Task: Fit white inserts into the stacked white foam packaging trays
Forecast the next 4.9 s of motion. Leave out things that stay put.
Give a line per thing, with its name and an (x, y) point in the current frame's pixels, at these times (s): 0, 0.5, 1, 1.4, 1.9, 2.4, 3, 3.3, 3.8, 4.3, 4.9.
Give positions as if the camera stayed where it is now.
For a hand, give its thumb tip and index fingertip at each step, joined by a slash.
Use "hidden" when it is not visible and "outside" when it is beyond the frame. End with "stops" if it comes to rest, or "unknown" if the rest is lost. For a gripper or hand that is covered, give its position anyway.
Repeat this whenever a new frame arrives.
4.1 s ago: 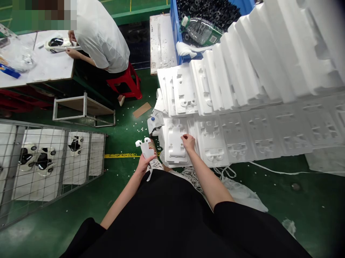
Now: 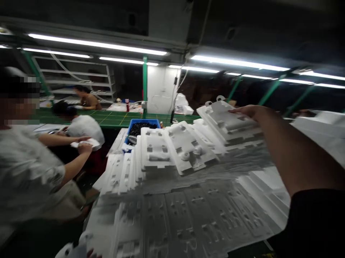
bunch of white inserts: hidden outside (102, 248) outside outside (116, 251) (120, 249) (119, 243) (112, 237) outside outside
white insert sheet: hidden hidden hidden hidden hidden hidden hidden hidden hidden (123, 228) (130, 233)

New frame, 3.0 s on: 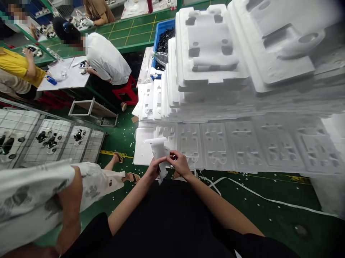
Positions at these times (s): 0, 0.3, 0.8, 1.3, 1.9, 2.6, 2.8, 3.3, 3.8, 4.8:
bunch of white inserts: (159, 154) (158, 151) (153, 147) (124, 152) (127, 152) (128, 152) (128, 153) (128, 152) (128, 152) (135, 151)
left hand: (167, 157)/(168, 153) (167, 154)/(167, 151) (158, 151)/(158, 146) (129, 151)/(132, 149) (133, 153)/(136, 151) (134, 153)/(136, 151) (134, 153)/(137, 152) (134, 153)/(137, 151) (134, 153)/(137, 152) (141, 154)/(144, 154)
right hand: (165, 156)/(167, 155) (166, 154)/(169, 154) (160, 149)/(163, 151) (163, 143)/(167, 144) (171, 143)/(173, 143) (171, 142)/(173, 143) (171, 142)/(173, 143) (171, 142)/(172, 144) (171, 142)/(174, 142) (172, 149)/(173, 147)

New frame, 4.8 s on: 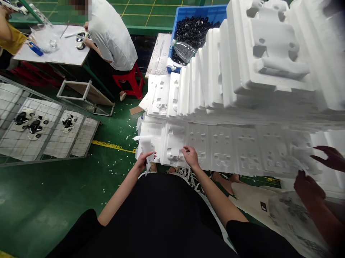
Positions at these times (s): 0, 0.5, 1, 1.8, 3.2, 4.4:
bunch of white inserts: (146, 148) (160, 158) (159, 160) (160, 161) (147, 144) hidden
white foam tray: (176, 144) (176, 144) (176, 144) (176, 144) (176, 144) (166, 138)
white insert sheet: (175, 141) (174, 141) (174, 142) (174, 142) (174, 141) (165, 136)
left hand: (154, 152)/(155, 151) (172, 159)/(170, 159) (173, 158)/(169, 159) (174, 159)/(170, 158) (154, 151)/(154, 151) unknown
right hand: (182, 149)/(182, 147) (179, 156)/(180, 157) (180, 160)/(180, 156) (177, 159)/(180, 157) (167, 136)/(174, 128) (174, 141)/(177, 133)

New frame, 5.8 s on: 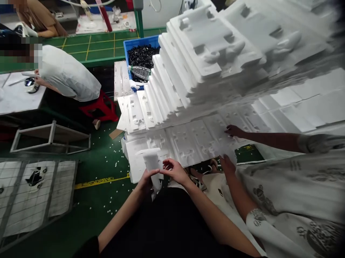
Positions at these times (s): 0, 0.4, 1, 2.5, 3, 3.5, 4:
bunch of white inserts: (145, 159) (159, 157) (157, 157) (137, 169) stops
right hand: (159, 170)/(162, 164) (168, 162)/(169, 162) (165, 160)/(165, 162) (164, 148)/(165, 148) stops

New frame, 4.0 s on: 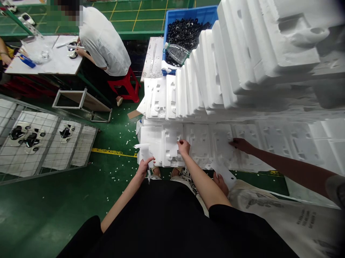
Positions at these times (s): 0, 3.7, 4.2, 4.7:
bunch of white inserts: (146, 153) (108, 134) (106, 154) (117, 167)
white insert sheet: (172, 142) hidden outside outside
left hand: (154, 157)/(153, 157) (113, 131)/(118, 128) (98, 160)/(108, 160) (114, 178)/(121, 176)

